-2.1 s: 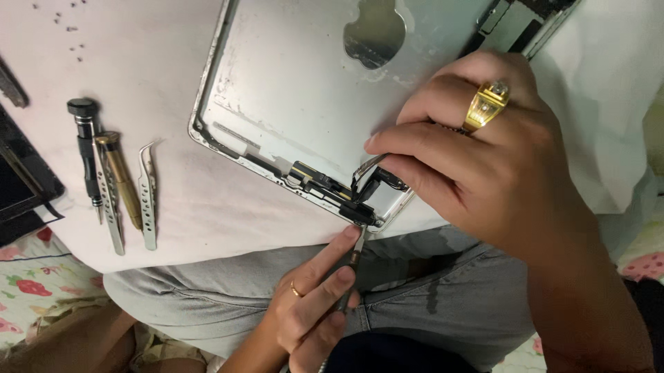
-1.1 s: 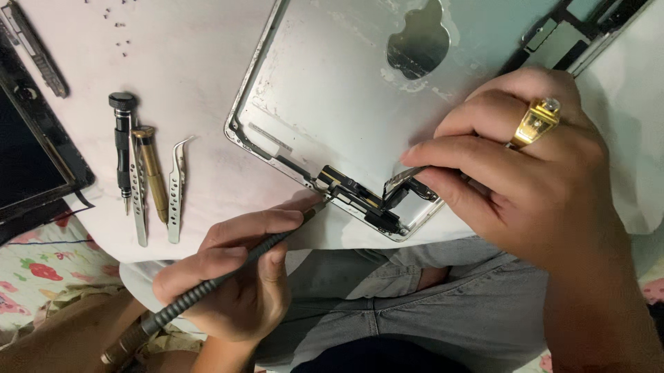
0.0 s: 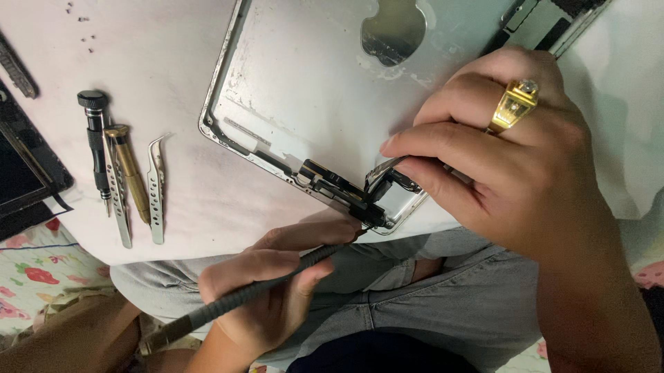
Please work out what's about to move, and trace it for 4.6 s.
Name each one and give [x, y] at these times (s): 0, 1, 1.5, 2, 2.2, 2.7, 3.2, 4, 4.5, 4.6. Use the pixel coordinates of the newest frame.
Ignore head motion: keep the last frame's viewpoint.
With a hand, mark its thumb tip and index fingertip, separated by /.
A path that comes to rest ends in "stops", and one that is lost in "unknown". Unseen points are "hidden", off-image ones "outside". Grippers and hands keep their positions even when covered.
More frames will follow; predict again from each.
gray ribbed precision knife: [252, 289] [348, 305] [349, 308] [349, 306] [345, 311] [332, 324] [276, 309] stops
black flex cable: [394, 162] [396, 160] [396, 160] [398, 160] [396, 146] [337, 115] stops
left hand: [316, 277]/[278, 267] [347, 298]/[353, 263] [341, 309]/[354, 274] [347, 295]/[347, 299] [340, 303]/[342, 305] [344, 296]/[322, 322] [304, 276]/[277, 288] [308, 270]/[291, 272] [309, 267]/[284, 280] [310, 263]/[285, 277]
right hand: [387, 134]/[391, 145] [389, 137]/[394, 144] [392, 133]/[394, 143] [396, 140]/[393, 144] [373, 184]/[368, 161] [351, 205]/[352, 194] [365, 227]/[391, 240] [351, 223]/[363, 202] [358, 223]/[373, 225] [364, 222]/[377, 229]

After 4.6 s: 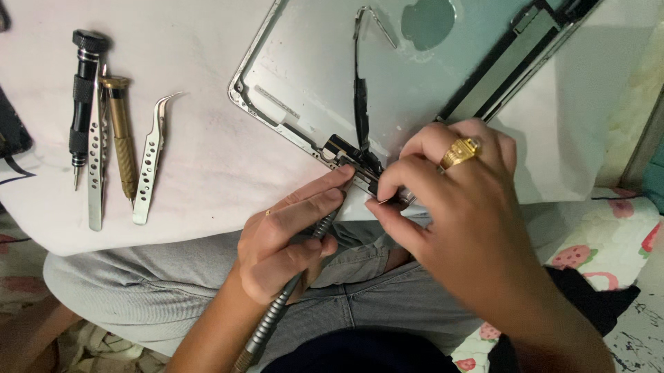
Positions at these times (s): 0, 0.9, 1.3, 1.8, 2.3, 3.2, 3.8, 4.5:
gray ribbed precision knife: [288, 284] [284, 284] [285, 277] [291, 269] [298, 264] [342, 252] [366, 275] [368, 268]
left hand: [325, 234]/[300, 248] [331, 235]/[310, 236] [329, 237]/[304, 241] [331, 237]/[299, 248] [344, 244]/[314, 248] [369, 252]/[369, 243] [365, 269]/[370, 279] [395, 255]/[384, 244]
right hand: [373, 198]/[390, 201] [389, 199]/[397, 184] [405, 190]/[390, 165] [415, 184]/[392, 161] [415, 179]/[400, 160] [417, 168]/[418, 168] [418, 170]/[419, 173] [424, 166]/[425, 174]

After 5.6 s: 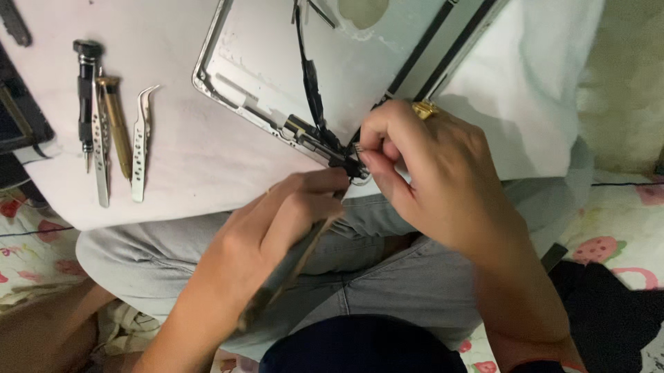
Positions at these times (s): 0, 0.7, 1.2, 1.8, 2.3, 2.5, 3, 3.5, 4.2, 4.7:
gray ribbed precision knife: [292, 259] [298, 269] [290, 244] [327, 276] [322, 273] [284, 250] [269, 177] [283, 179] [330, 265] [329, 268]
left hand: [333, 226]/[334, 215] [324, 230]/[332, 220] [337, 225]/[327, 211] [352, 226]/[338, 230] [345, 222]/[334, 220] [339, 212]/[319, 219] [333, 184]/[327, 169] [345, 185]/[333, 166] [349, 227]/[335, 236] [353, 222]/[336, 240]
right hand: [375, 149]/[375, 149] [357, 179]/[362, 143] [369, 159]/[387, 164] [365, 159]/[380, 160] [365, 159]/[381, 161] [363, 156]/[382, 158] stops

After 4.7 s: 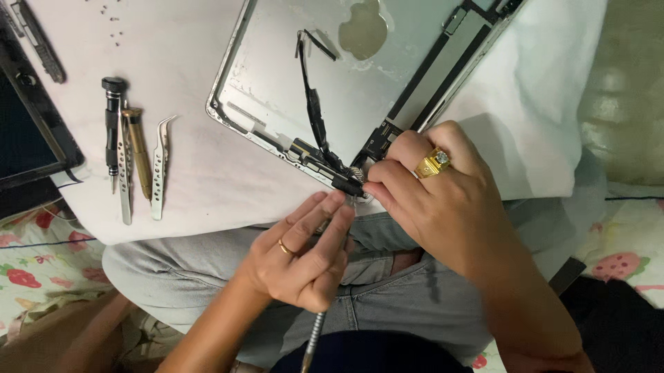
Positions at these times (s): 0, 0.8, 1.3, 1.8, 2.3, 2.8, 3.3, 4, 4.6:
silver tablet back housing: [354, 55] [354, 55] [354, 55] [354, 55] [354, 55] [354, 55] [356, 49] [377, 44] [359, 41]
gray ribbed precision knife: [327, 288] [167, 204] [176, 169] [257, 56] [225, 225] [125, 185] [146, 249] [222, 266] [226, 139]
black flex cable: [312, 99] [312, 99] [312, 99] [312, 99] [312, 99] [312, 99] [312, 99] [312, 99] [313, 116]
left hand: [351, 243]/[334, 260] [249, 192]/[221, 186] [254, 168]/[226, 153] [279, 133]/[269, 94] [272, 193]/[273, 185] [206, 187]/[185, 176] [223, 243]/[203, 231] [266, 227]/[246, 235] [247, 162]/[253, 138]
right hand: [361, 173]/[381, 176] [362, 175]/[377, 175] [367, 172]/[382, 173] [366, 172]/[381, 171] [366, 173]/[377, 172] [365, 189]/[373, 163] [380, 170]/[359, 122] [315, 180]/[304, 149] [307, 64]/[308, 94]

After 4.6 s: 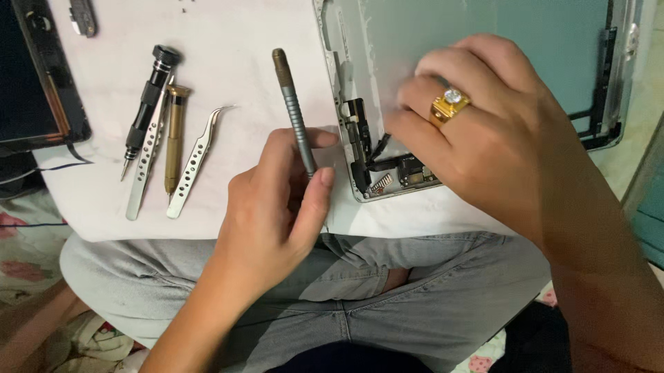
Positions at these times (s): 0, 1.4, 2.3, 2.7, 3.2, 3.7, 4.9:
gray ribbed precision knife: [303, 143] [306, 143] [341, 153] [340, 152] [341, 152] stops
left hand: [327, 172]/[328, 147] [328, 172]/[333, 144] [342, 176]/[357, 143] [342, 175]/[356, 142] [341, 175]/[353, 144] stops
right hand: [417, 86]/[406, 115] [411, 136]/[404, 163] [395, 156]/[384, 159] [404, 150]/[386, 158] [404, 159]/[391, 163] [400, 173]/[391, 167] [412, 157]/[388, 169]

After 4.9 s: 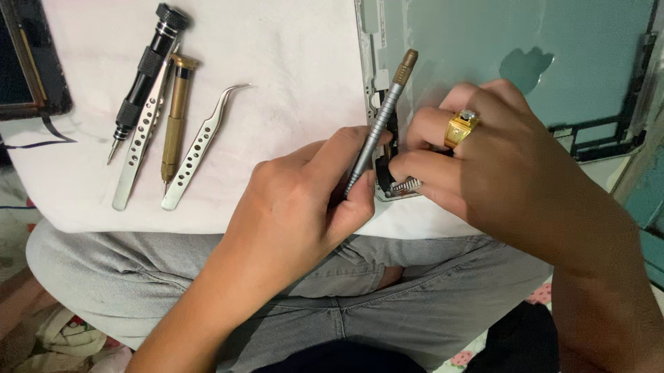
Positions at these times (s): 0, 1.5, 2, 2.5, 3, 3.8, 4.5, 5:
silver tablet back housing: [506, 77] [517, 73] [528, 74] stops
gray ribbed precision knife: [369, 147] [363, 129] [307, 135] [360, 231] [358, 242] [343, 257] [391, 247] [514, 204]
black flex cable: hidden [449, 151] [465, 147] [467, 162] [470, 156] [468, 150] [470, 152] [465, 148]
left hand: [367, 174]/[375, 146] [367, 165]/[386, 131] [355, 177]/[345, 160] [377, 237]/[361, 226] [374, 242]/[375, 230] [365, 243]/[337, 255] [403, 230]/[408, 225] [448, 178]/[489, 154]
right hand: [432, 158]/[406, 170] [420, 176]/[423, 172] [449, 146]/[453, 171] [450, 153]/[448, 162] [452, 136]/[448, 164] [453, 139]/[449, 166] [456, 136]/[453, 159] [452, 175]/[446, 159]

